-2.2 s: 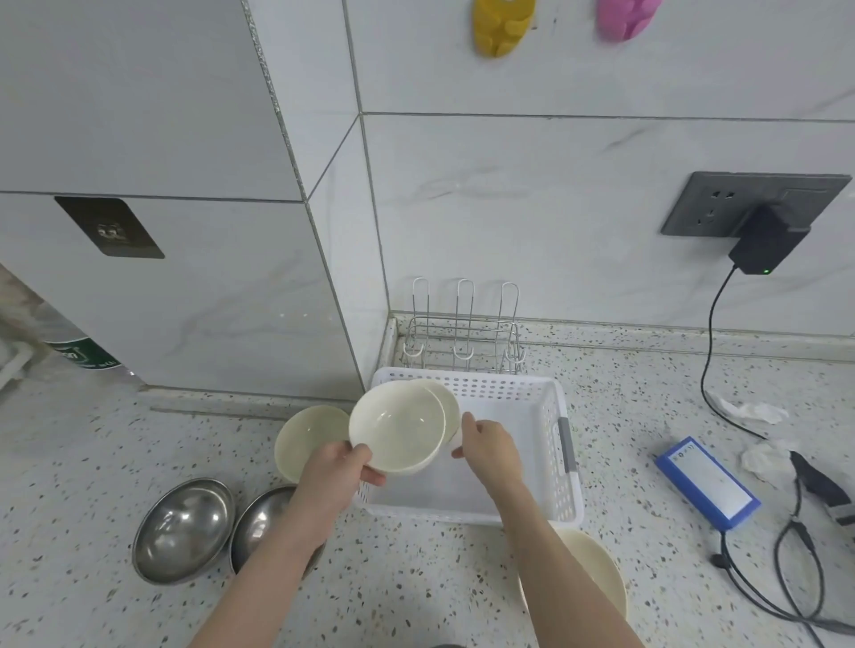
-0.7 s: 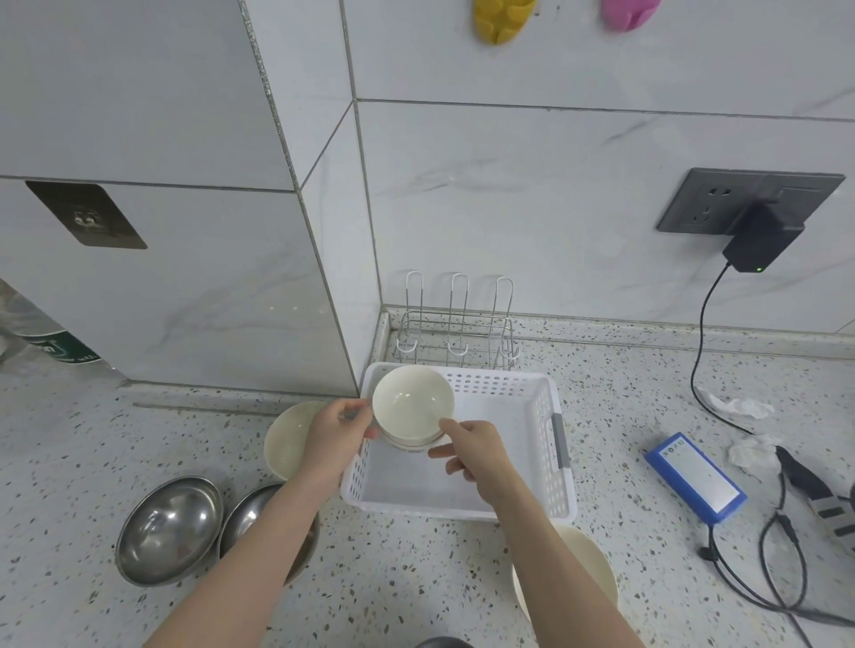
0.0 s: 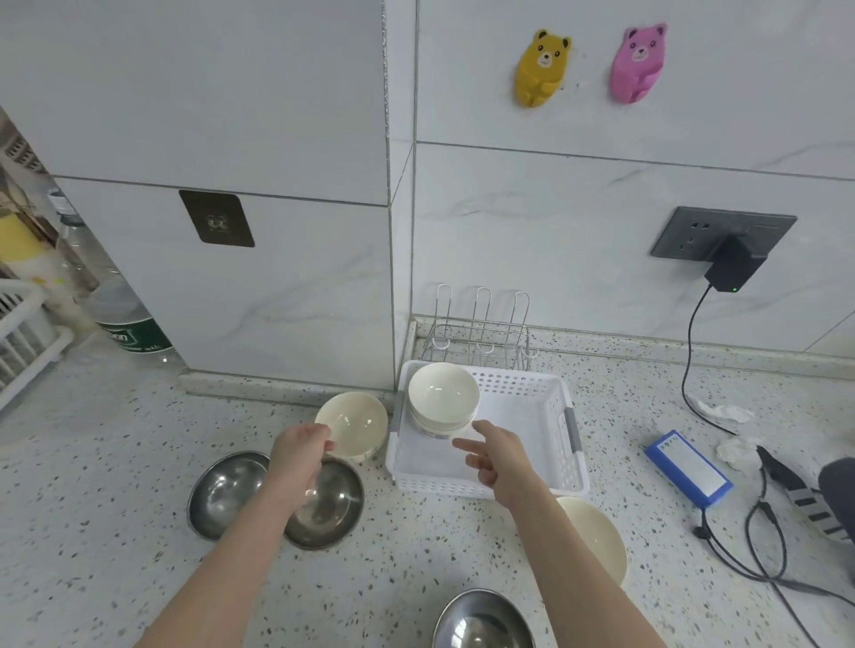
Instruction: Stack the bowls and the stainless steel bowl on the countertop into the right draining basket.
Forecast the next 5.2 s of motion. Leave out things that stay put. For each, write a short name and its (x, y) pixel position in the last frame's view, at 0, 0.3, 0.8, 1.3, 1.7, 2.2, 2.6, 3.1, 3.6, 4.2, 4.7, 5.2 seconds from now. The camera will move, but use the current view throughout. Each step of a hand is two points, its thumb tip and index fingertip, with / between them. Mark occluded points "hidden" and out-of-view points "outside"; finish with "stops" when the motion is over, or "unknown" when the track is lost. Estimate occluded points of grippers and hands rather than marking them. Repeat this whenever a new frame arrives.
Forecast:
cream bowl with grid pattern: (351, 425) (351, 425) (351, 425) (346, 425) (479, 448) (526, 428) (516, 418) (504, 414) (518, 440) stops
cream bowl with grid pattern: (592, 541) (592, 541) (592, 541) (583, 544) (631, 556) (654, 464) (613, 432) (559, 401) (524, 404) stops
left hand: (324, 432)/(327, 429) (316, 422)/(312, 433) (322, 442)/(322, 440) (313, 450)/(317, 455) (443, 466)/(452, 471) (503, 446)/(506, 453) (501, 438)/(503, 439) (497, 417)/(497, 432) (495, 400)/(494, 415) (502, 421)/(493, 416) (501, 415)/(496, 413) (511, 421)/(510, 425)
right hand: (475, 427)/(473, 431) (519, 483)/(515, 475) (578, 587)/(576, 581) (573, 582)/(577, 591) (652, 607)/(629, 612) (679, 507)/(660, 508) (642, 461)/(630, 460) (592, 424)/(582, 428) (556, 420)/(555, 424) (552, 421)/(555, 413) (552, 420)/(552, 428) (551, 433)/(542, 449)

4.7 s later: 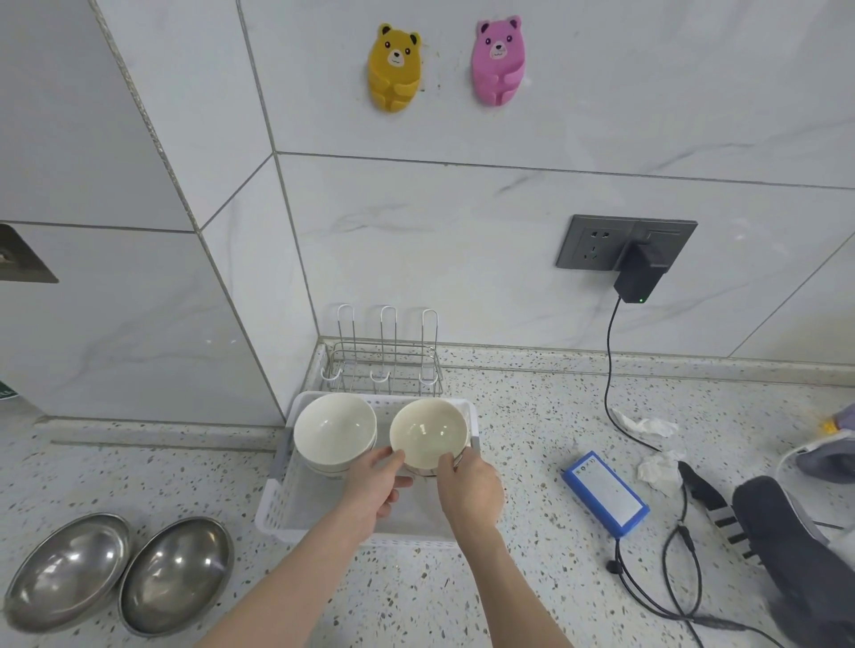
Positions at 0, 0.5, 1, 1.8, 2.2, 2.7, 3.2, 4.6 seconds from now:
stainless steel bowl: (70, 572) (70, 572) (70, 572) (70, 572) (70, 572) (58, 568) (100, 504) (253, 489)
stainless steel bowl: (175, 576) (175, 576) (175, 576) (175, 576) (175, 576) (172, 577) (246, 533) (413, 507)
left hand: (400, 450)/(398, 446) (410, 456)/(411, 459) (395, 478)/(398, 478) outside (22, 618)/(27, 613) (23, 619)/(34, 583) (66, 549)/(70, 518) (224, 524)/(216, 497)
right hand: (451, 453)/(456, 461) (448, 469)/(438, 488) (452, 477)/(442, 486) (228, 608)/(239, 595) (180, 603)/(239, 582) (175, 626)/(218, 591) (268, 574)/(314, 526) (457, 485)/(451, 493)

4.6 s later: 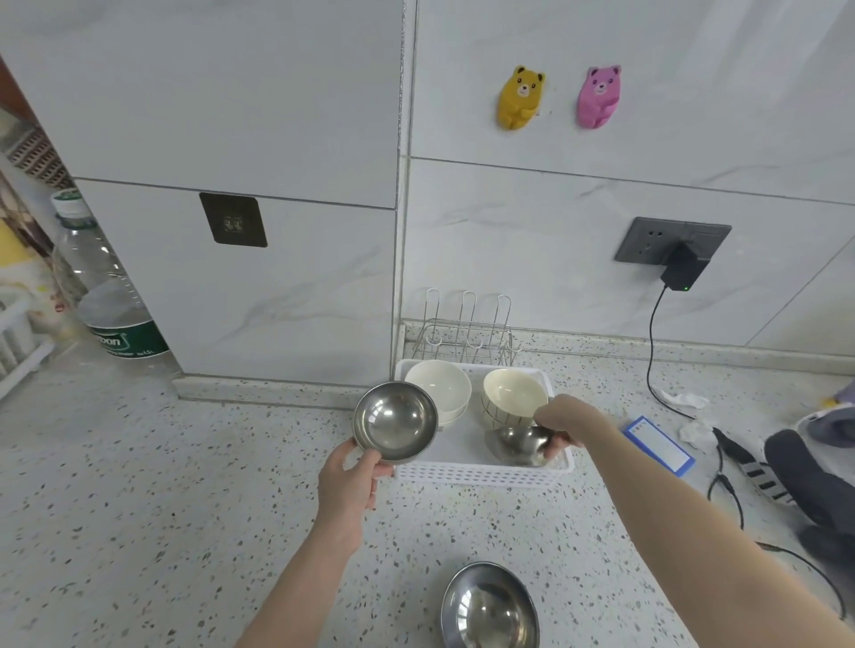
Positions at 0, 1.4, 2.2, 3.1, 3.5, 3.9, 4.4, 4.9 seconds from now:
stainless steel bowl: (395, 422) (430, 437) (435, 440) stops
stainless steel bowl: (489, 611) (489, 611) (489, 611) (489, 611) (487, 623) (470, 535) (453, 501) (465, 436)
left hand: (381, 445)/(362, 430) (410, 414)/(391, 418) (426, 434)/(420, 415) (453, 561)/(442, 546) (451, 623)/(455, 621) (429, 554)/(437, 560) (414, 490)/(414, 514) (429, 407)/(424, 389)
right hand: (553, 427)/(544, 436) (454, 435)/(460, 435) (445, 432)/(458, 439) (516, 505)/(510, 490) (534, 558)/(525, 542) (520, 530)/(515, 500) (483, 513)/(488, 479) (493, 442)/(501, 433)

